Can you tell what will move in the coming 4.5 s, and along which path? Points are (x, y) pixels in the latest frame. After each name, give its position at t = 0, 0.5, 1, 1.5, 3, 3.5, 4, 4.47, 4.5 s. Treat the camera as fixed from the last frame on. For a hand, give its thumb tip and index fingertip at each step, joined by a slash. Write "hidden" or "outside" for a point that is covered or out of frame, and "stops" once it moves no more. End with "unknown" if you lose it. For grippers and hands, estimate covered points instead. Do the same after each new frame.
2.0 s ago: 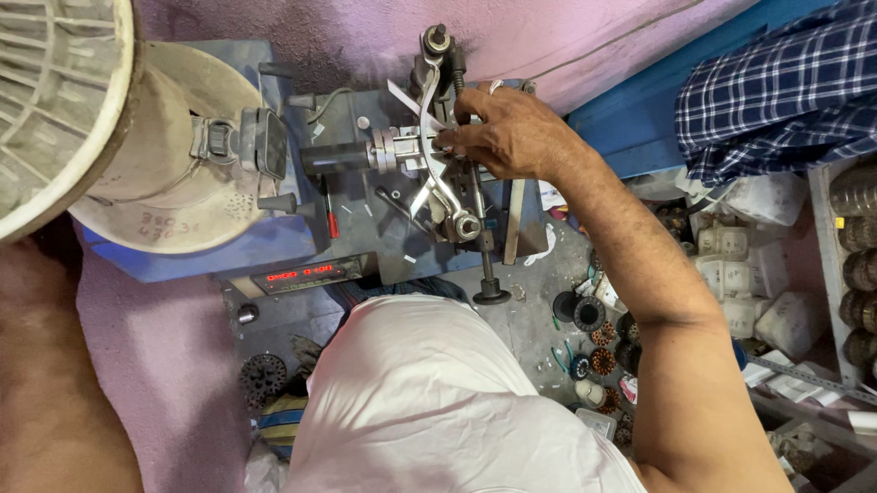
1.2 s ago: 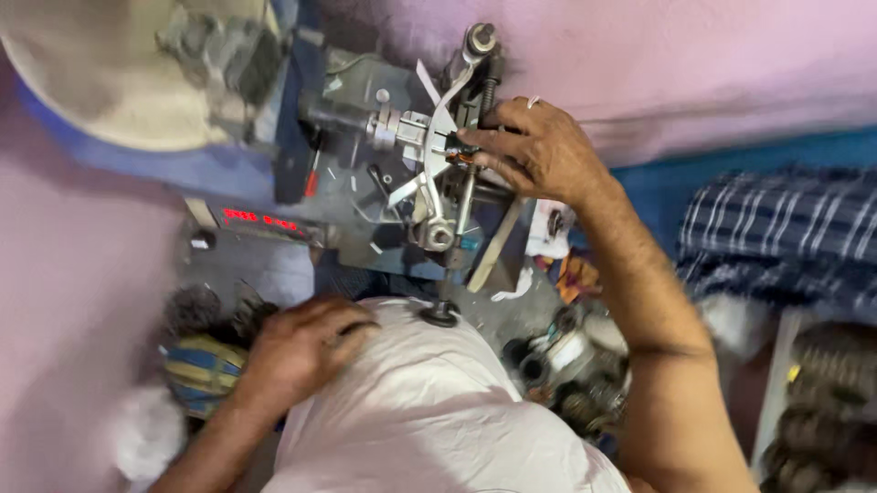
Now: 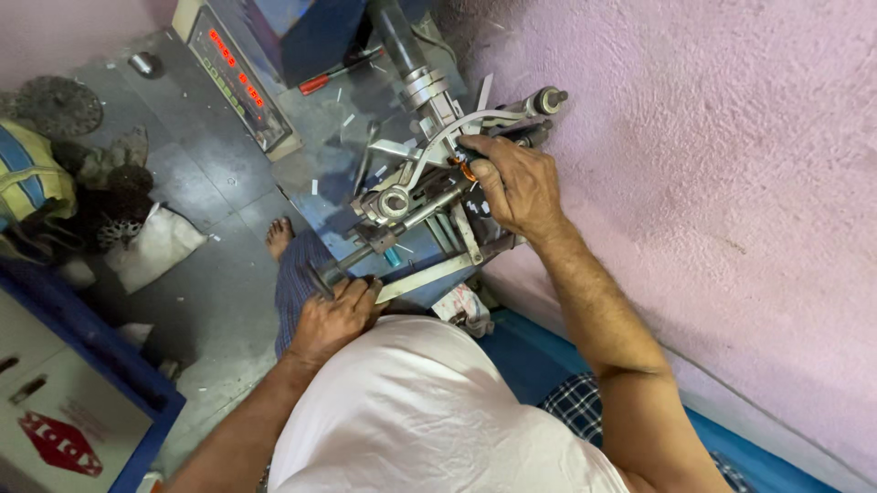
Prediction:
flat metal lever bar: (445, 268) (443, 269) (442, 271) (443, 269) (449, 269) (453, 273) (462, 259) (510, 241) (510, 241)
left hand: (378, 304)/(377, 281) (368, 298)/(373, 283) (363, 294)/(369, 286) (363, 295)/(369, 285) (265, 247)/(261, 233) outside outside outside outside
right hand: (474, 160)/(468, 140) (474, 158)/(467, 141) (475, 157)/(466, 141) (476, 157)/(467, 141) (449, 267)/(437, 270) (447, 277)/(433, 276) (441, 267)/(458, 273) (479, 168)/(498, 140) (477, 167)/(495, 138)

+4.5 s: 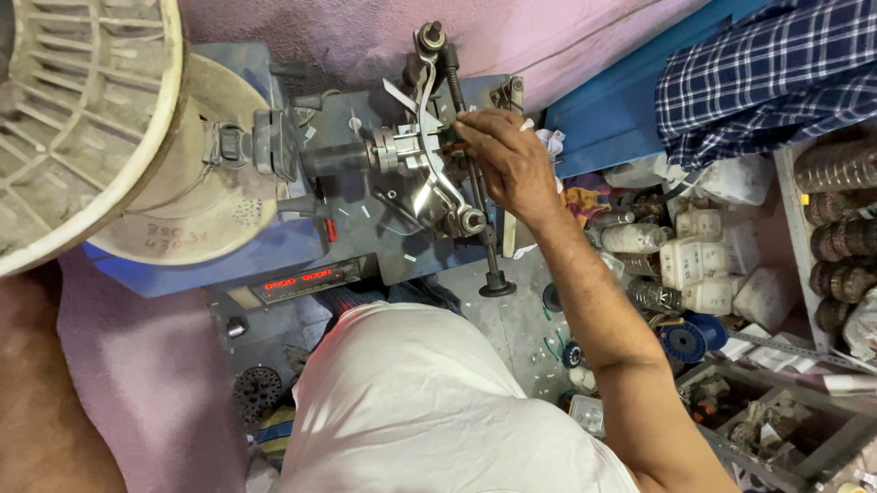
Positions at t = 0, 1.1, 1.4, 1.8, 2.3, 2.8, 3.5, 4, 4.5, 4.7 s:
left hand: (65, 203)/(59, 198) (57, 199)/(57, 189) (36, 215)/(35, 200) (22, 234)/(30, 237) (16, 239)/(24, 236) (20, 234)/(30, 237) (25, 235)/(39, 239) (27, 234)/(39, 235) (24, 228)/(34, 221) (22, 228)/(32, 219)

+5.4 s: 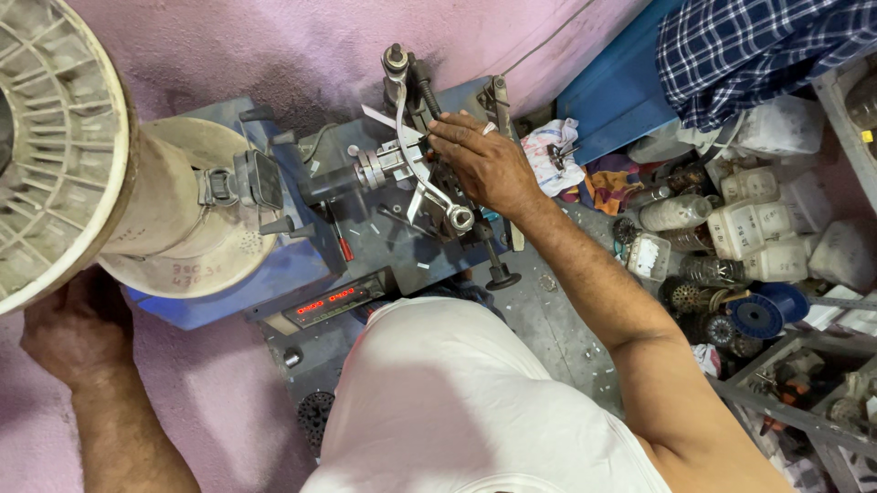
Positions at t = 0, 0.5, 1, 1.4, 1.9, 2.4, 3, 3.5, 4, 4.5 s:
flat metal lever bar: (503, 119) (503, 119) (503, 119) (503, 119) (503, 119) (503, 119) (503, 119) (529, 160) (513, 131) (521, 127)
left hand: (91, 283)/(95, 272) (93, 282)/(94, 270) (94, 283)/(94, 268) (93, 283)/(91, 269) (90, 296)/(75, 292) (378, 261)/(359, 247) (399, 192)/(376, 186) (467, 121)/(412, 99) (489, 115)/(432, 134) (497, 123)/(438, 135)
right hand: (446, 157)/(431, 141) (447, 157)/(432, 141) (448, 156)/(432, 142) (447, 156)/(432, 140) (455, 156)/(440, 137) (507, 140)/(503, 120) (577, 129)/(566, 116) (512, 145)/(496, 141) (526, 196)/(509, 207) (527, 222)/(500, 235)

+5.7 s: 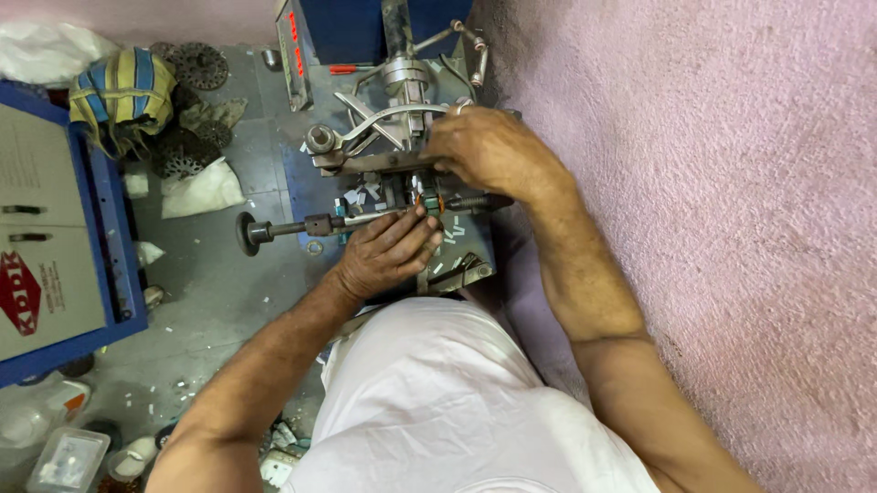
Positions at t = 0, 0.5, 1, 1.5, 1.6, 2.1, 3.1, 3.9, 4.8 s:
left hand: (423, 239)/(439, 236) (429, 246)/(436, 248) (428, 247)/(420, 229) (422, 242)/(417, 232) (420, 243)/(417, 231) (410, 253)/(421, 248) (446, 126)/(435, 110) (433, 143)/(426, 131) (403, 162)/(398, 147)
right hand: (440, 165)/(427, 151) (410, 181)/(407, 163) (417, 182)/(419, 168) (440, 195)/(442, 181) (444, 196)/(447, 181) (462, 208)/(461, 197) (448, 187)/(452, 177) (445, 190)/(449, 181) (442, 83)/(450, 62)

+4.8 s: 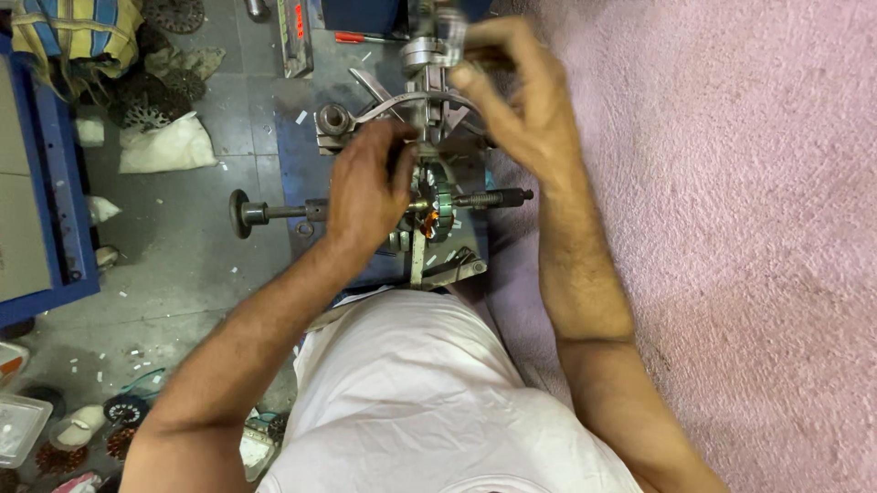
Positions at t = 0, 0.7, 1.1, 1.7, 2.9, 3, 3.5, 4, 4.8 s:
green stator with copper windings: (438, 208) (439, 204) (436, 179) (435, 158) (435, 167) (432, 169) (439, 170) (432, 169) (432, 169)
flat metal lever bar: (425, 283) hidden hidden hidden (386, 257) (381, 256) (365, 251) (380, 253) (393, 254)
left hand: (416, 155)/(412, 137) (445, 249)/(416, 181) (447, 208)/(416, 168) (449, 185)/(416, 164) (290, 258)/(310, 239) (289, 256)/(310, 237) (264, 222)/(268, 205) outside outside
right hand: (470, 76)/(479, 54) (466, 142)/(467, 101) (466, 140)/(464, 104) (463, 141)/(462, 109) (455, 176)/(447, 183) (456, 176)/(444, 181) (466, 200)/(458, 183) (402, 272)/(415, 284) (371, 266)/(356, 250)

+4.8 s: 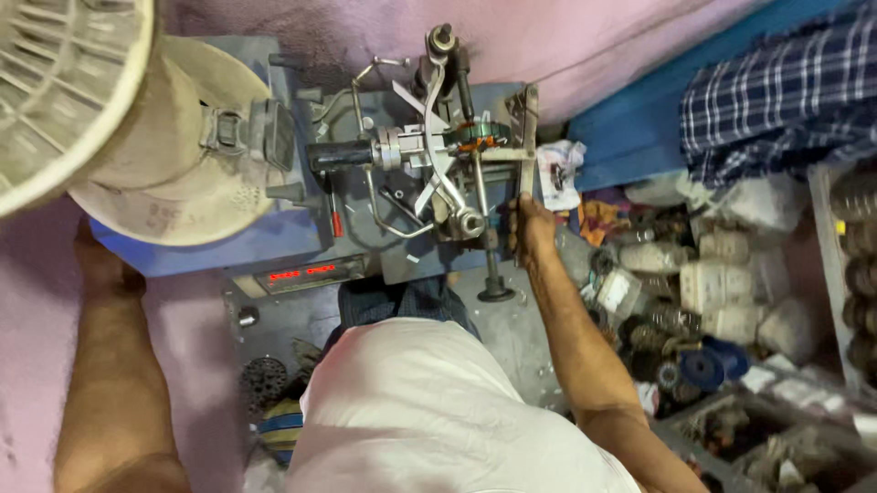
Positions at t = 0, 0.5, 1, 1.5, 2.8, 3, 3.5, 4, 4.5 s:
flat metal lever bar: (526, 171) (526, 171) (527, 171) (524, 177) (525, 162) (528, 157) (522, 173) (520, 170) (502, 206)
left hand: (118, 222)/(116, 213) (115, 212)/(122, 207) (154, 277)/(144, 283) (477, 293)/(483, 280) (513, 267)/(522, 270) (511, 269)/(520, 269) (429, 294)/(442, 281) (112, 224)/(113, 204) (105, 223)/(118, 217)
right hand: (527, 192)/(511, 206) (520, 190)/(516, 209) (521, 191)/(517, 207) (518, 210)/(525, 217) (461, 170)/(489, 173) (464, 164)/(492, 172) (516, 181)/(526, 188) (510, 198)/(527, 193) (465, 145)/(451, 125)

